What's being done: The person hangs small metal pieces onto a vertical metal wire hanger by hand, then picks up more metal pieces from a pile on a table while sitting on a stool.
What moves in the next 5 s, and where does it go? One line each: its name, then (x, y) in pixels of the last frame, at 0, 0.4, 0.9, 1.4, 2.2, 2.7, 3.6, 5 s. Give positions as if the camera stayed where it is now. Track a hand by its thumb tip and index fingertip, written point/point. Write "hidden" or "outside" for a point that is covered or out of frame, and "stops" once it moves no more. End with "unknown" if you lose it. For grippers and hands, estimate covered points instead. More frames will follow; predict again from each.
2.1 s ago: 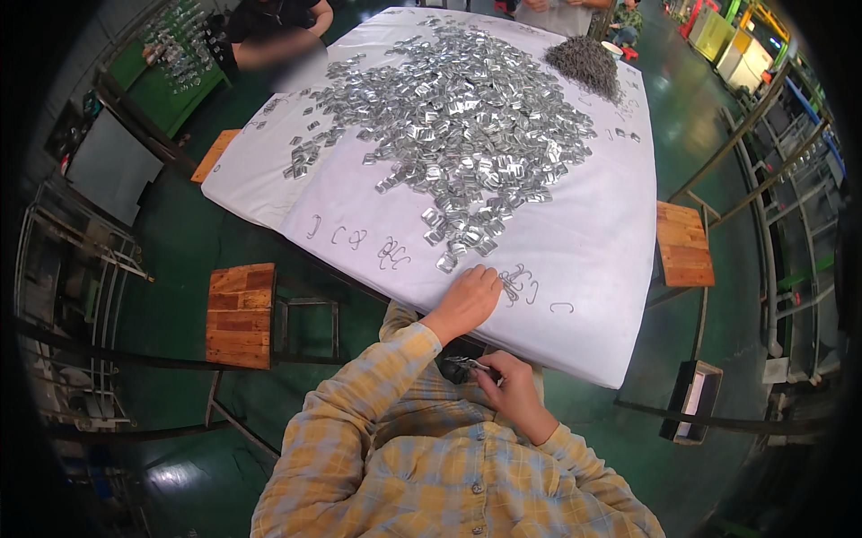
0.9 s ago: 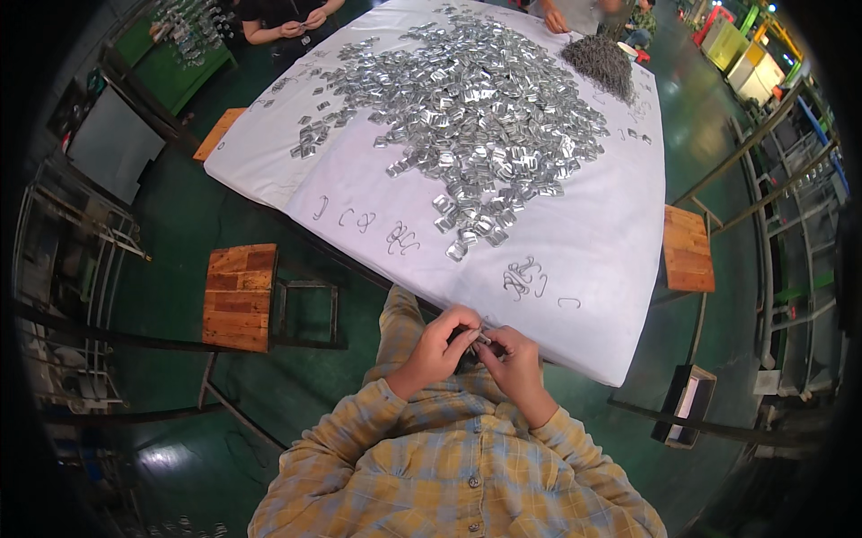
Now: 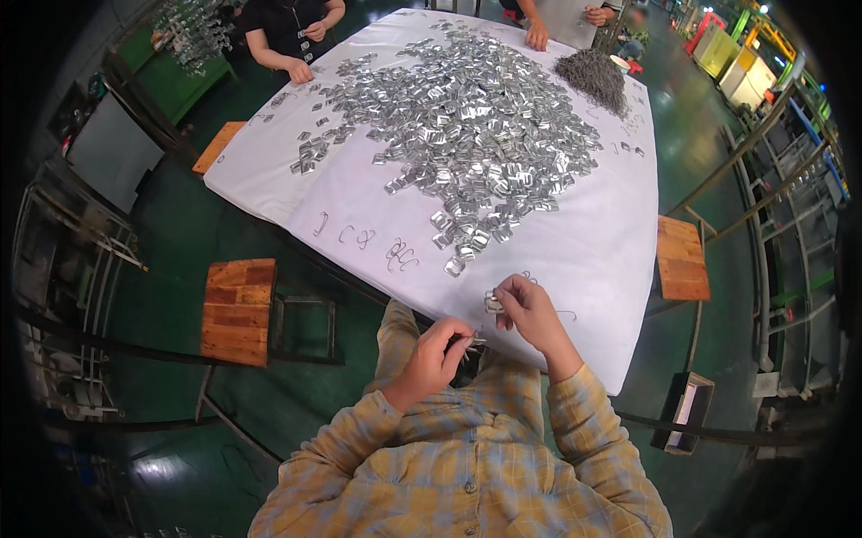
chain of linked metal buckles and hooks: (475, 344) (484, 344) (491, 355) (491, 359) (486, 348) (492, 349) (486, 359) (491, 352)
square metal buckle: (494, 303) (491, 332) hidden hidden hidden hidden hidden hidden
left hand: (466, 341)/(467, 336) (471, 341)/(469, 338) (468, 262)/(462, 234) (504, 302)/(507, 298) (486, 316)/(483, 314) (484, 350)/(481, 345) (478, 356)/(480, 350) (491, 304)/(489, 305)
right hand: (498, 288)/(499, 296) (491, 325)/(495, 333) (496, 351)/(500, 354) (494, 359)/(500, 358) (488, 357)/(492, 349) (487, 356)/(492, 347) (512, 294)/(517, 287) (501, 356)/(500, 350)

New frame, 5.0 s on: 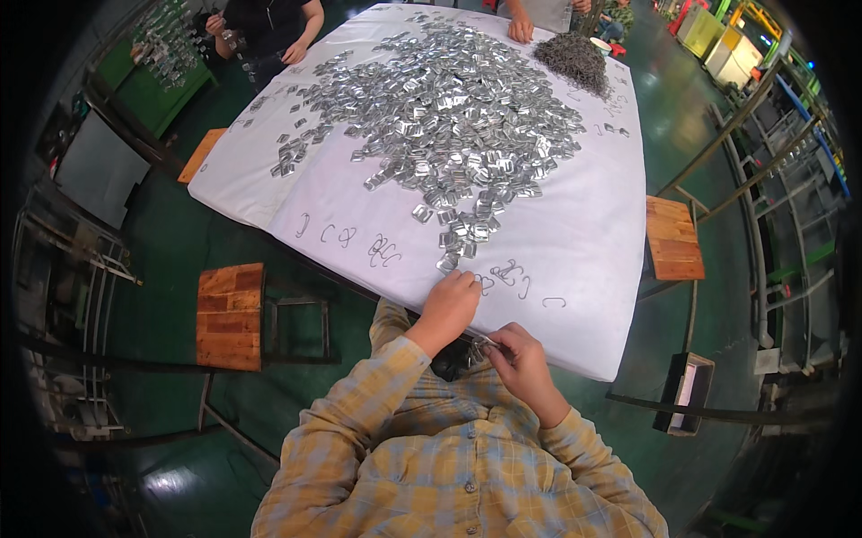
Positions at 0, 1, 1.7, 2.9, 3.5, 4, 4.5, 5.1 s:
chain of linked metal buckles and hooks: (478, 344) (481, 336) (461, 344) (478, 342) (476, 351) (468, 354) (474, 351) (474, 341)
left hand: (476, 295)/(474, 296) (474, 329)/(473, 324) (452, 341)/(451, 338) (469, 307)/(473, 300) (489, 298)/(484, 298) (431, 264)/(433, 264) (466, 284)/(463, 286) (463, 328)/(462, 328)
right hand: (488, 347)/(487, 342) (480, 342)/(484, 333) (443, 273)/(457, 266) (490, 347)/(492, 343) (482, 356)/(485, 350) (476, 358)/(479, 352) (480, 356)/(481, 350) (478, 347)/(478, 342)

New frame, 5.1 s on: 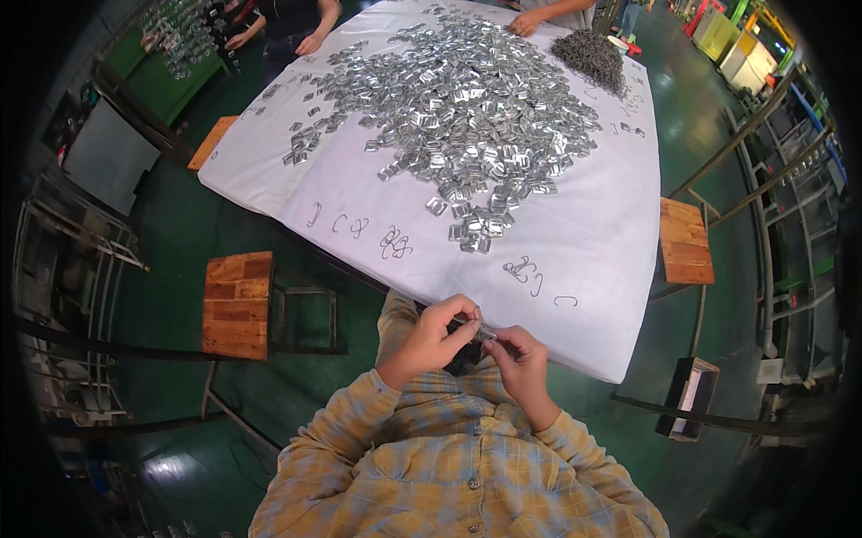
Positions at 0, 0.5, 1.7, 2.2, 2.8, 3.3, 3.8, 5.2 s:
chain of linked metal buckles and hooks: (485, 336) (480, 349) (501, 339) (497, 357) (487, 362) (478, 363) (493, 340) (477, 348)
C-shaped wire hook: (566, 300) (566, 300) (566, 300) (566, 300) (566, 300) (530, 313) (493, 325) hidden
tangle of wire hooks: (521, 270) (521, 270) (521, 270) (495, 258) (483, 271) stops
left hand: (474, 323)/(473, 324) (473, 345)/(475, 340) (481, 316)/(485, 305) (497, 288)/(512, 275) (512, 314)/(516, 307) (522, 300)/(519, 297) (480, 340)/(473, 332) (466, 343)/(470, 336)
right hand: (488, 343)/(488, 337) (485, 261)/(490, 244) (505, 341)/(507, 341) (500, 359)/(501, 356) (489, 368)/(491, 362) (481, 370)/(480, 361) (490, 349)/(492, 337) (501, 233)/(513, 232)

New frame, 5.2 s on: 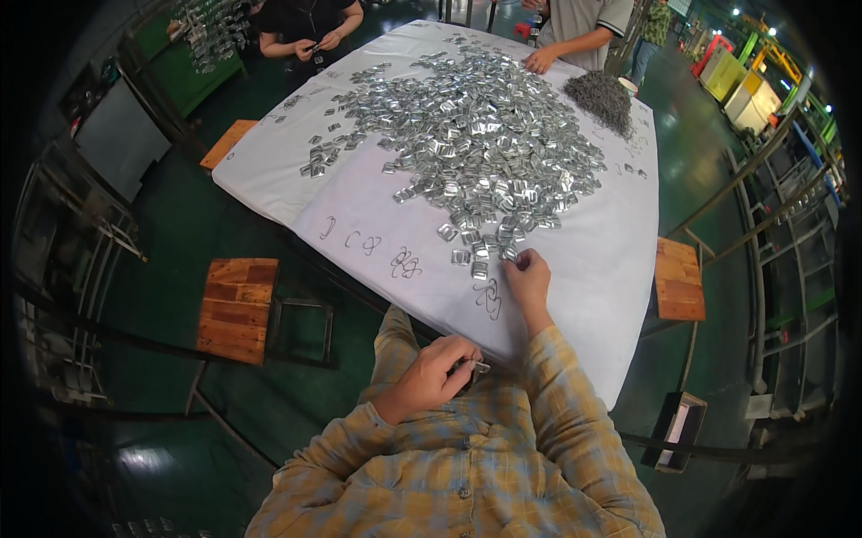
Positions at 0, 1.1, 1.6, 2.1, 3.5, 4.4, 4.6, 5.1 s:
chain of linked metal buckles and hooks: (478, 369) (489, 356) (496, 354) (488, 353) (486, 351) (497, 360) (492, 361) (487, 351)
square metal buckle: hidden hidden hidden hidden (497, 336) (505, 357) (500, 354) hidden
left hand: (469, 363)/(473, 357) (479, 294)/(480, 291) (476, 291)/(473, 289) (479, 342)/(480, 338) (478, 350)/(480, 343) (482, 295)/(479, 296) (471, 298)/(470, 299) (482, 345)/(480, 338)
right hand: (504, 263)/(517, 263) (499, 362)/(502, 357) (501, 362)/(504, 355) (491, 359)/(494, 352) (499, 348)/(491, 321) (509, 362)/(506, 344) (503, 359)/(512, 334) (495, 358)/(506, 331)

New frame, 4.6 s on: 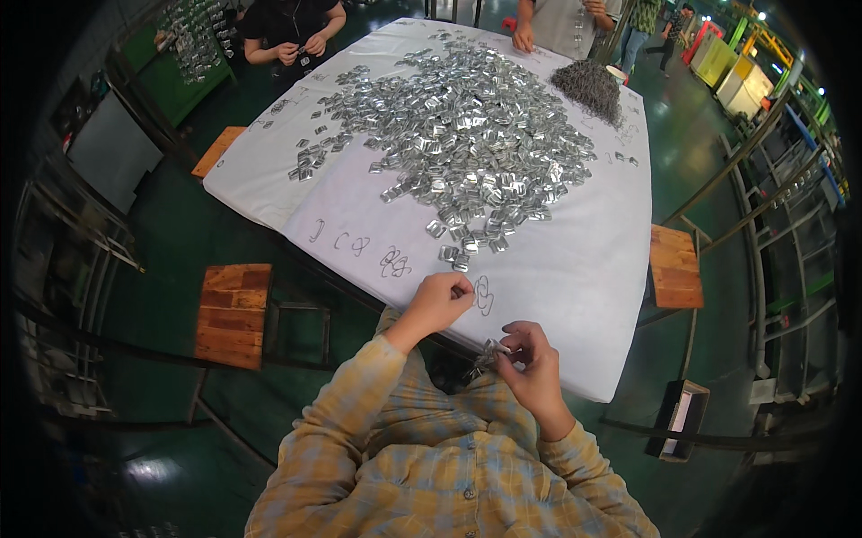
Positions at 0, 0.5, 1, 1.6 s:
chain of linked metal buckles and hooks: (486, 356) (481, 347) (464, 348) (197, 316)
left hand: (464, 294)/(464, 295) (474, 341)/(473, 334) (445, 329)/(450, 323) (56, 215)/(55, 200)
right hand: (498, 354)/(505, 329) (489, 354)/(499, 326) (494, 323)/(507, 306) (488, 334)/(509, 276)

